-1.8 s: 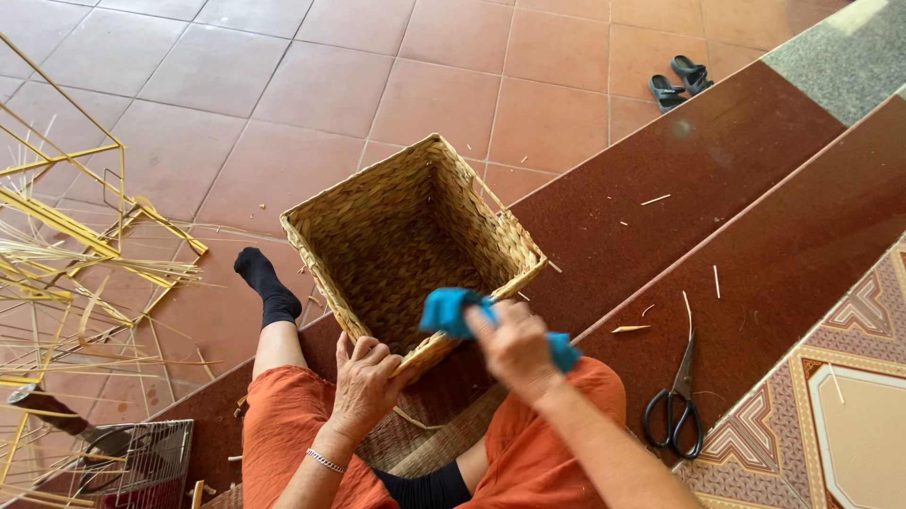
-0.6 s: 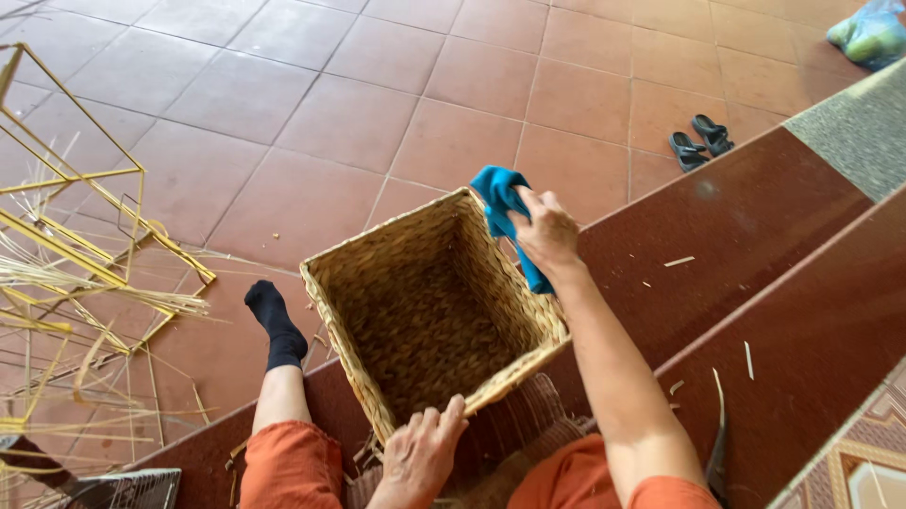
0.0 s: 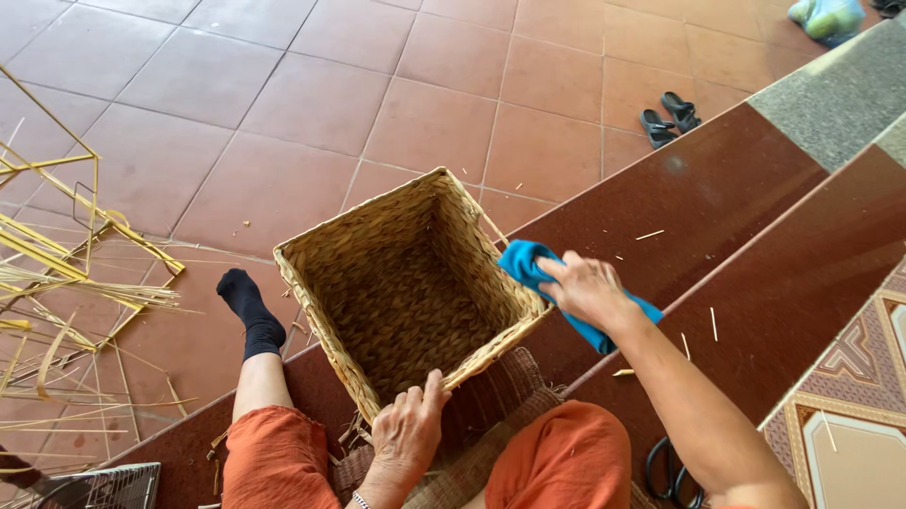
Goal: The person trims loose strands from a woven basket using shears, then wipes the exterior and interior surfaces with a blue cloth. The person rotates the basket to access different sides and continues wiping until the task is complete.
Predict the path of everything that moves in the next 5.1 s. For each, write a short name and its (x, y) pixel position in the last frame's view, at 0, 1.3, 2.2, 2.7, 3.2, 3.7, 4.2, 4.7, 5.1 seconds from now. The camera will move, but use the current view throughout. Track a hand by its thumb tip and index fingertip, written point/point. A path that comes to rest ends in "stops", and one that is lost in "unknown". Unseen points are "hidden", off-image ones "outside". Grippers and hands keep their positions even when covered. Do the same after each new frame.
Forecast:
square woven basket: (411, 293) (411, 300) (395, 294) (393, 299) (402, 295) (397, 303) (416, 291) (438, 308) (405, 324)
blue cloth: (555, 283) (315, 287) (429, 363) (435, 364) (436, 364) (422, 372) (472, 405) (319, 282) (480, 206)
left hand: (443, 392)/(430, 367) (416, 437)/(331, 393) (331, 386)/(327, 361) (333, 366)/(336, 351) (346, 368)/(349, 356) (343, 376)/(352, 365) (358, 353)/(367, 356) (388, 384)/(381, 394) (388, 390)/(382, 394)
right hand: (541, 287)/(538, 263) (305, 285)/(299, 238) (429, 370)/(419, 332) (432, 374)/(426, 334) (432, 375)/(428, 335) (422, 382)/(411, 344) (484, 413)/(448, 407) (340, 293)/(303, 277) (476, 206)/(458, 187)

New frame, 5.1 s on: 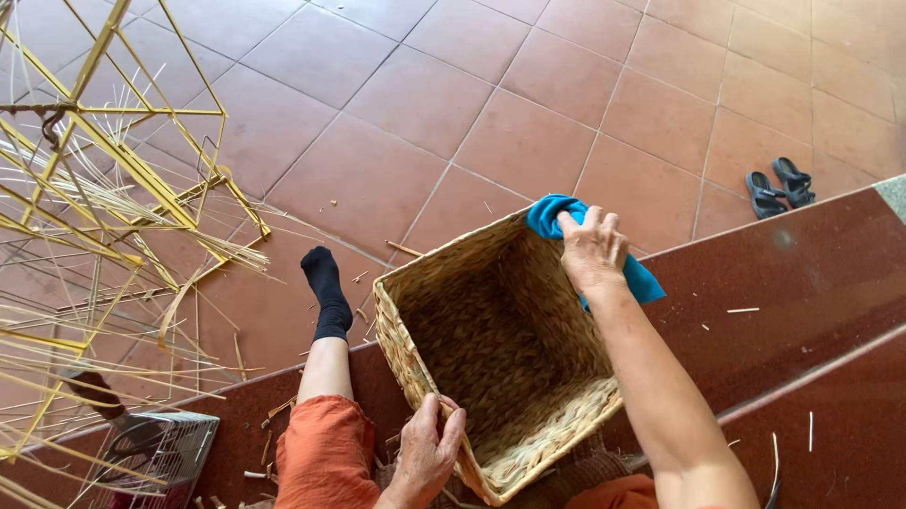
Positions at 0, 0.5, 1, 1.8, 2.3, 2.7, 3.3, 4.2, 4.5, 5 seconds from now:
square woven basket: (495, 351) (502, 352) (541, 353) (558, 376) (547, 382) (540, 393) (542, 390) (576, 383) stops
blue cloth: (580, 240) (516, 232) (676, 350) (550, 445) (486, 439) (608, 348) (615, 395) (497, 356) (460, 384) (463, 347)
left hand: (459, 409)/(451, 411) (453, 407)/(448, 411) (468, 405)/(459, 385) (463, 430)/(460, 411) (455, 445)/(453, 425) (455, 454)/(454, 433) (456, 455)/(456, 439) (459, 450)/(464, 431) (461, 453)/(454, 422) (456, 468)/(444, 398)
right hand: (576, 240)/(560, 217) (509, 230)/(495, 222) (655, 331)/(656, 308) (540, 446)/(520, 435) (459, 426)/(457, 407) (560, 342)/(562, 335) (567, 412)/(561, 395) (506, 337)/(508, 315) (451, 383)/(451, 350) (454, 319)/(464, 296)

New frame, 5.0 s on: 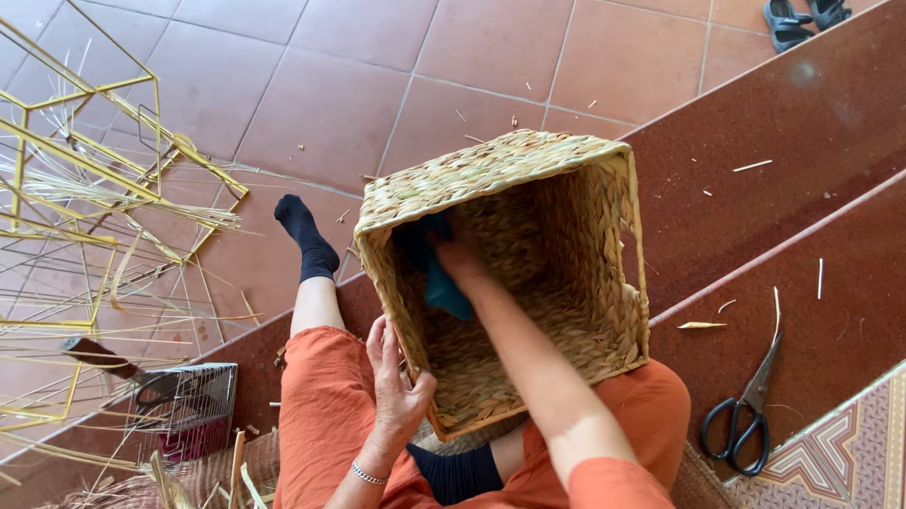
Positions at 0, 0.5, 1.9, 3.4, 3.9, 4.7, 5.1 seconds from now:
blue cloth: (436, 266) (476, 321) (516, 269) stops
black-handled shears: (746, 410) (746, 410) (746, 410) (767, 407) (543, 349) (460, 330) (448, 322)
left hand: (420, 375)/(394, 313) (422, 381)/(393, 322) (425, 380)/(389, 324) (433, 373)/(422, 329) (433, 373)/(422, 332) (436, 377)/(428, 336) (436, 379)/(430, 338)
right hand: (426, 240)/(435, 215) (463, 317)/(450, 291) (406, 280)/(403, 276) (742, 415)/(771, 413) (512, 344)/(508, 325) (442, 323)/(452, 353) (429, 317)/(427, 326)

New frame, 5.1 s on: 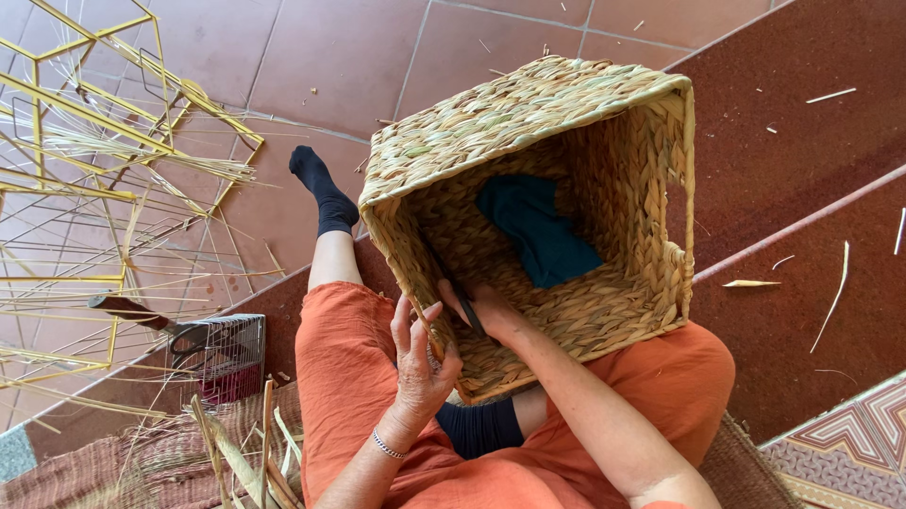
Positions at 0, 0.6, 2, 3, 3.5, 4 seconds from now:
square woven basket: (529, 226) (535, 228) (508, 200) (523, 235) (528, 246) (519, 250)
blue cloth: (537, 229) (537, 229) (537, 229) (522, 215) (491, 200) (516, 220)
black-handled shears: (456, 290) (463, 295) (816, 352) (782, 400) stops
left hand: (447, 347)/(438, 305) (450, 347)/(439, 305) (421, 305)/(412, 252) (440, 347)/(429, 302) (449, 351)/(440, 307) (454, 353)/(440, 314)
right hand: (441, 282)/(442, 290) (445, 283)/(445, 297) (771, 359)/(799, 337) (506, 228)/(522, 169) (502, 157)/(522, 128) (483, 255)/(545, 161)

